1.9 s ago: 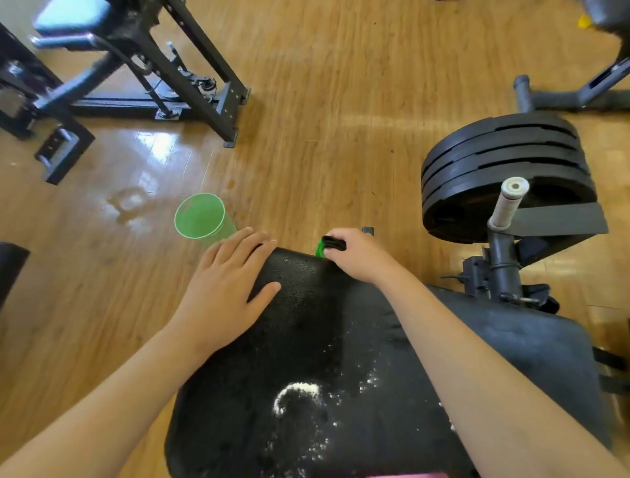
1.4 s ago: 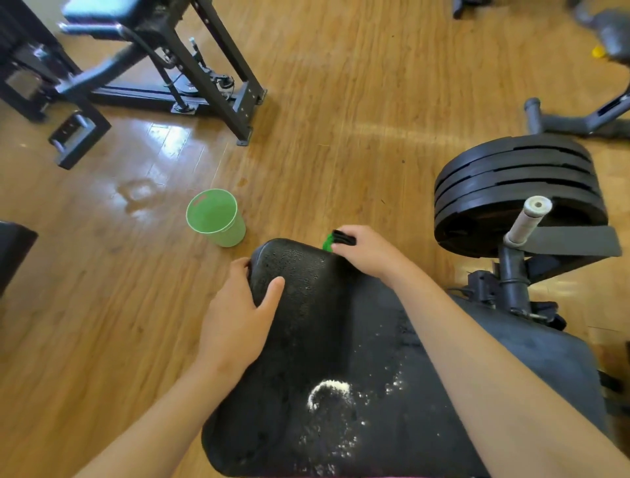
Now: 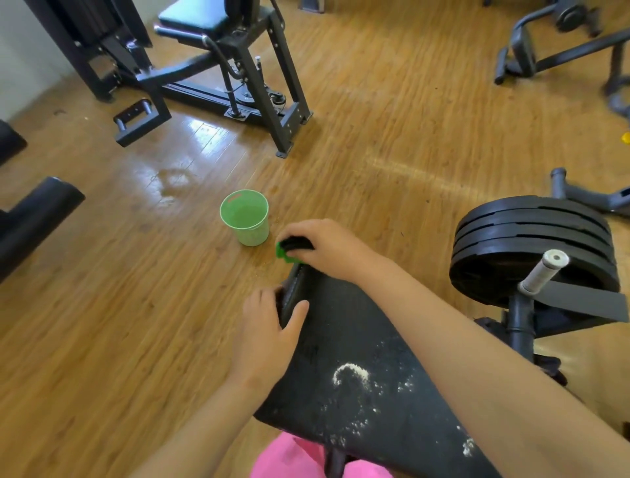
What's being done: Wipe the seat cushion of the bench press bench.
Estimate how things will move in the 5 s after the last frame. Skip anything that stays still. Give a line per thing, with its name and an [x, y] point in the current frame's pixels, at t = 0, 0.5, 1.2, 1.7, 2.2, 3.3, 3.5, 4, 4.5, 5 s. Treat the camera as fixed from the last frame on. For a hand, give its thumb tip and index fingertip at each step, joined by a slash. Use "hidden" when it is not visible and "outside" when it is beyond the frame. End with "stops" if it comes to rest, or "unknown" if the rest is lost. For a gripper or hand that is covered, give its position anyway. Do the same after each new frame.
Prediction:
green and black scrubbing sponge: [290, 247] [342, 235] [339, 245] [355, 244] [365, 243] [331, 285] [339, 264] [333, 282] [337, 262] [308, 275]
left hand: [304, 298]/[290, 287] [274, 304]/[270, 328] [274, 306]/[274, 327] [274, 305]/[272, 329] [281, 305]/[275, 326] [281, 304]/[275, 328] [282, 305]/[275, 328] [266, 322]/[271, 335] [255, 338]/[267, 347] [254, 340]/[266, 344]
right hand: [288, 254]/[277, 243] [335, 233]/[338, 219] [335, 250]/[336, 231] [353, 244]/[354, 229] [364, 246]/[363, 231] [323, 281]/[333, 274] [337, 249]/[345, 252] [337, 270]/[339, 264] [334, 253]/[342, 244] [303, 271]/[309, 255]

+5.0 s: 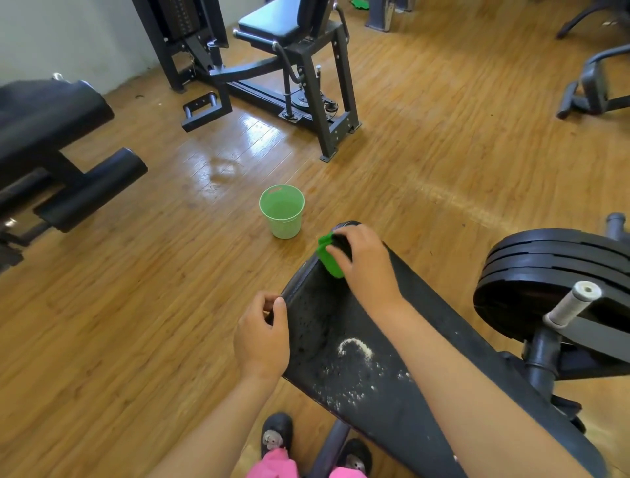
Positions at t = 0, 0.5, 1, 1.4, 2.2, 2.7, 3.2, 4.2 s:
green and black scrubbing sponge: [333, 252] [311, 287] [337, 279] [390, 255] [400, 275] [419, 272] [328, 284] [280, 360]
left hand: [276, 298]/[285, 304] [277, 298]/[286, 302] [297, 298]/[287, 302] [300, 300]/[287, 303] [299, 298]/[287, 304] [296, 298]/[287, 303] [289, 296]/[287, 300] [253, 330]/[270, 324]
right hand: [329, 247]/[336, 235] [303, 288]/[310, 270] [331, 281]/[340, 264] [387, 252]/[392, 243] [396, 274]/[401, 262] [417, 268]/[421, 259] [321, 282]/[329, 264] [272, 365]/[281, 341]

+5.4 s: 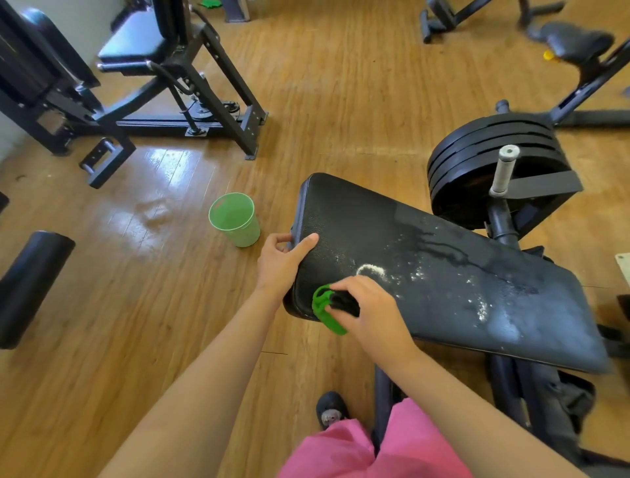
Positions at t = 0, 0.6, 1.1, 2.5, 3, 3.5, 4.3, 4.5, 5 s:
green and black scrubbing sponge: [332, 306] [338, 255] [347, 231] [366, 297] [392, 271] [355, 280] [381, 267] [372, 273] [381, 264]
left hand: [319, 234]/[297, 238] [301, 243]/[291, 242] [301, 243]/[297, 256] [298, 245]/[294, 259] stops
right hand: [327, 310]/[329, 292] [332, 254]/[335, 241] [344, 233]/[344, 219] [361, 300]/[364, 284] [387, 265]/[386, 260] [353, 273]/[349, 265] [381, 260]/[379, 252] [371, 265]/[370, 257] [382, 257]/[381, 249]

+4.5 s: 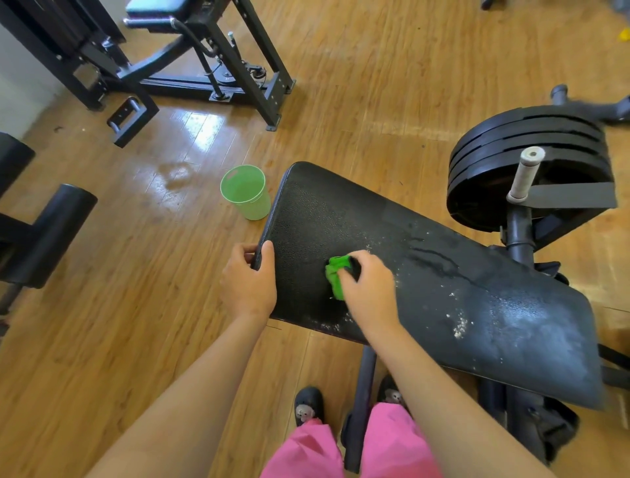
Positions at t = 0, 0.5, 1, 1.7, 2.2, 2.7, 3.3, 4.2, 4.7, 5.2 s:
green and black scrubbing sponge: [341, 275] [353, 267] [354, 265] [349, 286] [348, 334] [344, 334] [338, 319] [386, 313] [332, 290] [378, 299]
left hand: [264, 240]/[263, 249] [264, 241]/[262, 250] [263, 241]/[261, 250] [263, 241]/[262, 250] [264, 242]/[263, 252] [278, 242]/[260, 253] [276, 241]/[258, 251] [307, 271]/[300, 248] [301, 269]/[300, 248] [319, 234]/[318, 209]
right hand: [341, 267]/[342, 258] [354, 260]/[356, 251] [355, 261]/[359, 254] [348, 281]/[352, 272] [344, 333]/[351, 320] [341, 333]/[350, 323] [338, 315]/[347, 303] [388, 309]/[396, 301] [333, 281]/[341, 273] [376, 296]/[384, 286]

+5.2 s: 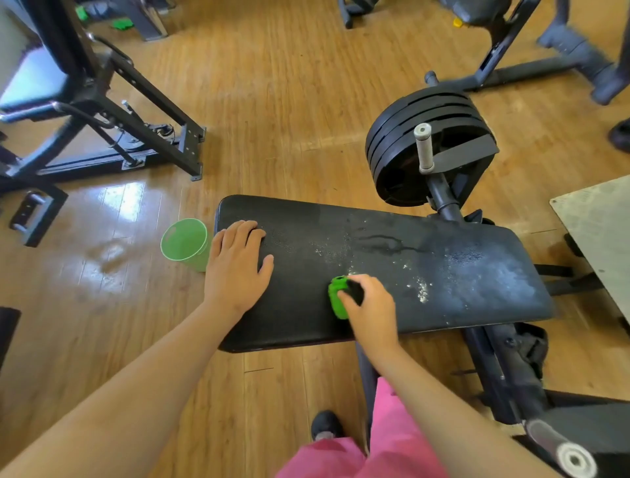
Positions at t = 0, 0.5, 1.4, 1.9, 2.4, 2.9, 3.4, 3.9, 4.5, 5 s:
green and black scrubbing sponge: [343, 295] [363, 275] [319, 267] [359, 245] [338, 233] [309, 222] [328, 213] [370, 206] [379, 218] [364, 228]
left hand: [267, 256]/[258, 234] [271, 258]/[258, 236] [270, 258]/[259, 238] [270, 257]/[259, 239] [272, 245]/[258, 233] [266, 226]/[254, 210] [269, 222]/[251, 204] [273, 222]/[251, 206] [274, 222]/[251, 205] [310, 244]/[304, 223]
right hand: [339, 292]/[344, 281] [361, 273]/[364, 264] [316, 265]/[320, 251] [357, 243]/[363, 233] [336, 231]/[340, 220] [305, 219]/[308, 210] [325, 209]/[328, 199] [369, 204]/[372, 195] [376, 216]/[379, 206] [364, 228]/[366, 217]

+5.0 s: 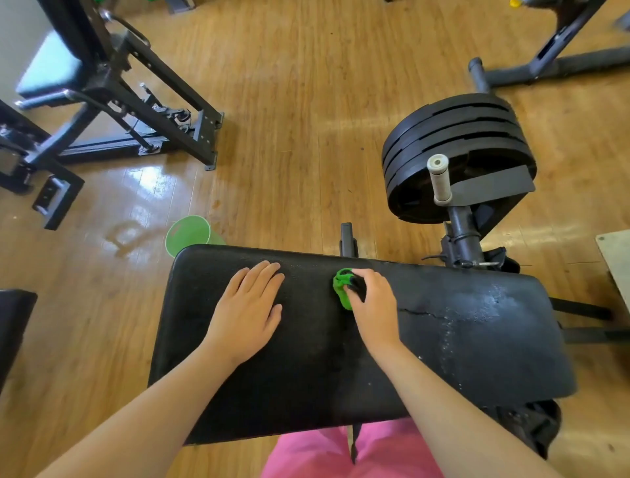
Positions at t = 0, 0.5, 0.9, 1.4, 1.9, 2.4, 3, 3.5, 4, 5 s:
green and black scrubbing sponge: [346, 287] [314, 304] [388, 305] [382, 330] [350, 349] [325, 365] [343, 394] [365, 411] [381, 415] [303, 312]
left hand: [277, 306]/[276, 277] [283, 303]/[278, 275] [284, 303]/[278, 273] [282, 303]/[277, 275] [284, 302]/[279, 273] [285, 303]/[279, 275] [301, 345]/[296, 316] [312, 392]/[307, 361] [306, 390]/[307, 360] [240, 381]/[238, 362]
right hand: [346, 287]/[350, 272] [311, 305]/[316, 284] [385, 305]/[392, 296] [379, 330]/[384, 321] [347, 350]/[354, 336] [321, 370]/[329, 350] [332, 388]/[347, 384] [357, 406]/[368, 407] [377, 411]/[387, 411] [303, 309]/[310, 303]

